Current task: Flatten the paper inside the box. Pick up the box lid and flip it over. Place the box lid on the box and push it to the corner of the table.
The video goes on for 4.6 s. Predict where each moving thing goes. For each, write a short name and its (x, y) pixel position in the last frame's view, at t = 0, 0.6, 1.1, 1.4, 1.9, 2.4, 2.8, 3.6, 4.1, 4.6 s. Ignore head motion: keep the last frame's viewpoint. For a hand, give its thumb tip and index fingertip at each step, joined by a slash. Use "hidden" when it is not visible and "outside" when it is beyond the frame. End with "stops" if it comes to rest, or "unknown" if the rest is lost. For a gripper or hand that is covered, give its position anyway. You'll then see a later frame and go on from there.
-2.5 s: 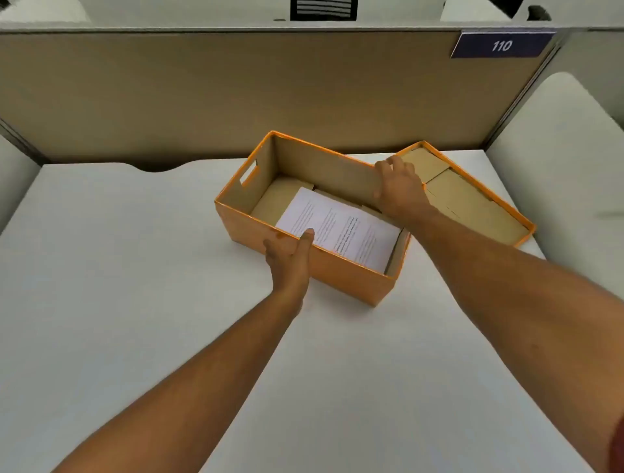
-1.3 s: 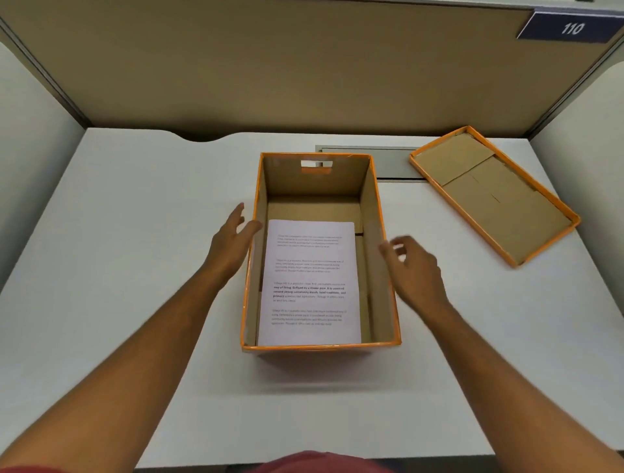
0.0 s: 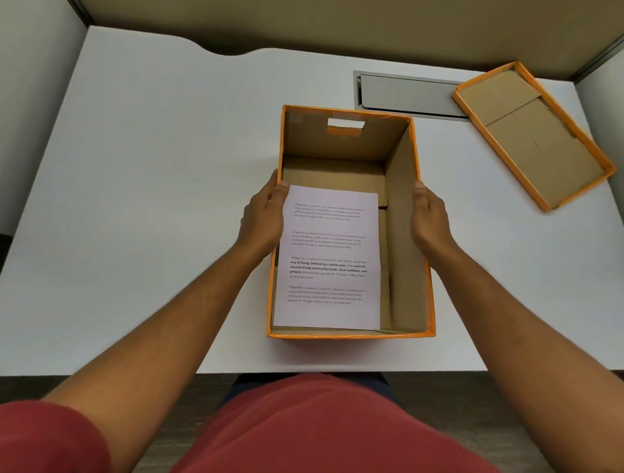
orange cardboard box: (349, 224) (354, 237) (345, 235) stops
orange box lid: (532, 135) (532, 135) (532, 135) (532, 135) (526, 159) (505, 207) (509, 200) (516, 180) (470, 201) (432, 190)
left hand: (284, 181)/(279, 173) (290, 192)/(280, 179) (414, 192)/(407, 160) (514, 204)/(505, 175) (498, 217)/(494, 195) (499, 237)/(493, 222) (498, 238)/(490, 222) outside/(583, 138) (541, 180)/(516, 146) (446, 170)/(411, 144)
right hand: (419, 184)/(412, 187) (422, 193)/(417, 193) (458, 183)/(447, 181) (531, 191)/(540, 180) (511, 223)/(513, 214) (555, 233)/(569, 212) (607, 195)/(612, 183) outside (537, 218)/(517, 218) (536, 208)/(522, 200)

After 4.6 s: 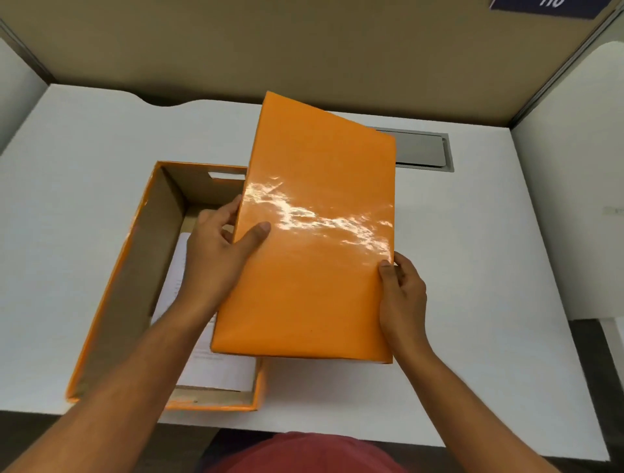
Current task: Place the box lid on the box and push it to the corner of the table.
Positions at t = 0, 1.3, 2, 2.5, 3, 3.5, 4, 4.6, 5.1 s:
orange cardboard box: (171, 288) (171, 288) (171, 288) (171, 288) (171, 288) (171, 288) (171, 288) (171, 288) (184, 293)
orange box lid: (317, 234) (220, 263) (218, 273) (221, 275) (240, 277) (237, 280) (235, 274) (211, 276) (214, 272)
left hand: (262, 218)/(240, 191) (131, 252)/(128, 231) (125, 278)/(121, 252) (110, 250)/(116, 254) (161, 158)/(168, 150) (157, 158)/(168, 151) (143, 210)/(131, 189) (135, 310)/(105, 259) (140, 305)/(118, 259)
right hand: (388, 259)/(388, 249) (263, 288)/(259, 274) (257, 305)/(272, 287) (265, 290)/(286, 270) (263, 174)/(275, 163) (262, 175)/(272, 168) (263, 190)/(281, 177) (226, 302)/(269, 279) (235, 296)/(272, 283)

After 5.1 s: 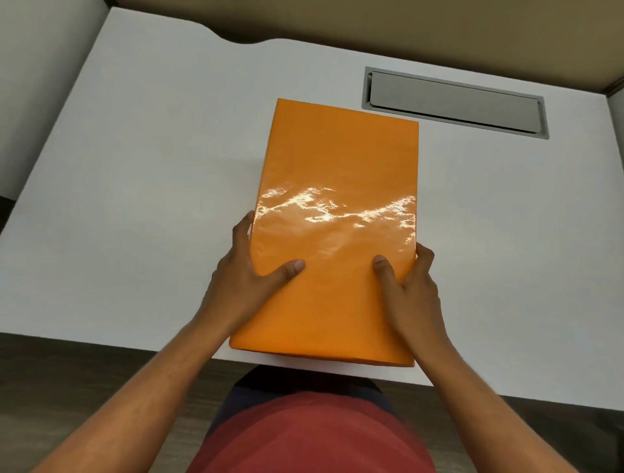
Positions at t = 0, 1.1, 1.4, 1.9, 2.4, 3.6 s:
orange cardboard box: (333, 249) (331, 250) (265, 214) (125, 157) (119, 150) (124, 79)
orange box lid: (335, 230) (333, 231) (242, 183) (76, 97) (70, 94) (60, 1)
left hand: (302, 258)/(257, 210) (310, 197)/(289, 196) (210, 146)/(208, 151) (29, 55)/(46, 80) (26, 61)/outside (64, 35)/(62, 9)
right hand: (379, 255)/(405, 245) (368, 209)/(385, 207) (274, 160)/(306, 165) (84, 61)/(155, 87) (93, 63)/(171, 72) (68, 44)/(97, 22)

